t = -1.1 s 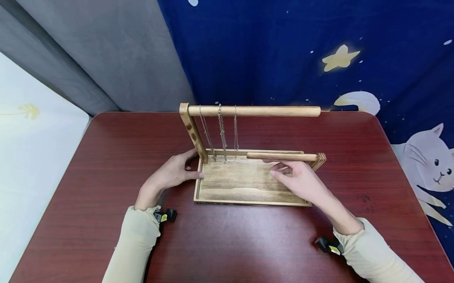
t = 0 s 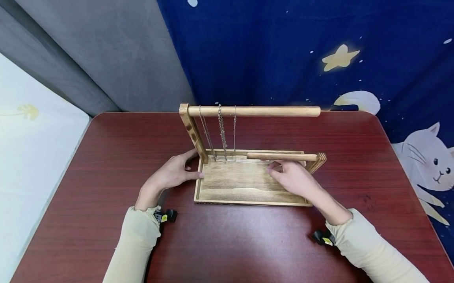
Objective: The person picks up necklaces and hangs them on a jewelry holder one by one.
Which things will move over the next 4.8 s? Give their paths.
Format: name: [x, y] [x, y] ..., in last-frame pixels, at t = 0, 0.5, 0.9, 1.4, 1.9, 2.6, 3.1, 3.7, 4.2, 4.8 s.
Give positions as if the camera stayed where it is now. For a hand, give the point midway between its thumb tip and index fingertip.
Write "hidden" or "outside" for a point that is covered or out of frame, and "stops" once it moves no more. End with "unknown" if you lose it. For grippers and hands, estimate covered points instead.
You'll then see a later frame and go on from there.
thin bright silver necklace: [243, 161] [243, 161] [243, 161] [244, 161] [244, 163] [242, 163] [242, 163] [244, 164] [244, 167] [246, 171]
right hand: [263, 169] [263, 168] [265, 169] [262, 168] [257, 169] [257, 172] [264, 173] [260, 170] [253, 171] [249, 170]

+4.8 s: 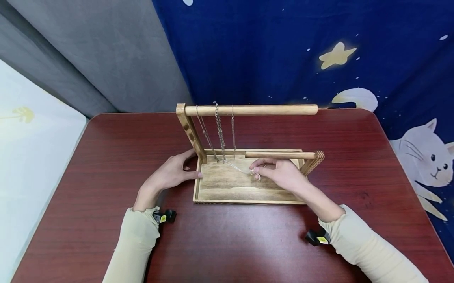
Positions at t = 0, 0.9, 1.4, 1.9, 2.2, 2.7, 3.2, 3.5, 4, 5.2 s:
thin bright silver necklace: [245, 171] [248, 176] [254, 185] [259, 185] [263, 187] [271, 184] [290, 178] [296, 174] [316, 170] [341, 150]
right hand: [248, 169] [250, 176] [249, 179] [254, 178] [258, 177] [270, 173] [291, 168] [301, 166] [324, 162] [354, 139]

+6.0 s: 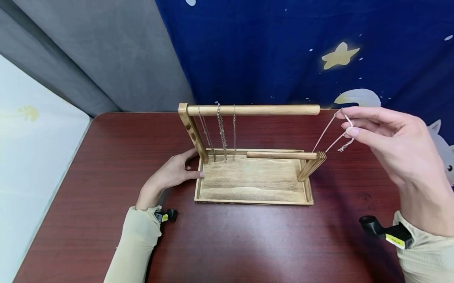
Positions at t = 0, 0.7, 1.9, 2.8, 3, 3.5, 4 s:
thin bright silver necklace: [332, 135] [323, 125] [302, 123] [277, 127] [271, 127] [260, 128] [252, 129]
right hand: [344, 122] [333, 109] [307, 106] [280, 116] [274, 118] [260, 122] [251, 123]

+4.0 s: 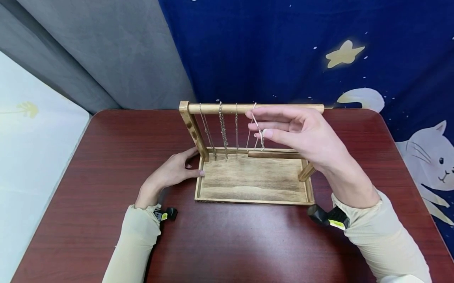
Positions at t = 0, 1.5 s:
right hand: [253, 122] [249, 134]

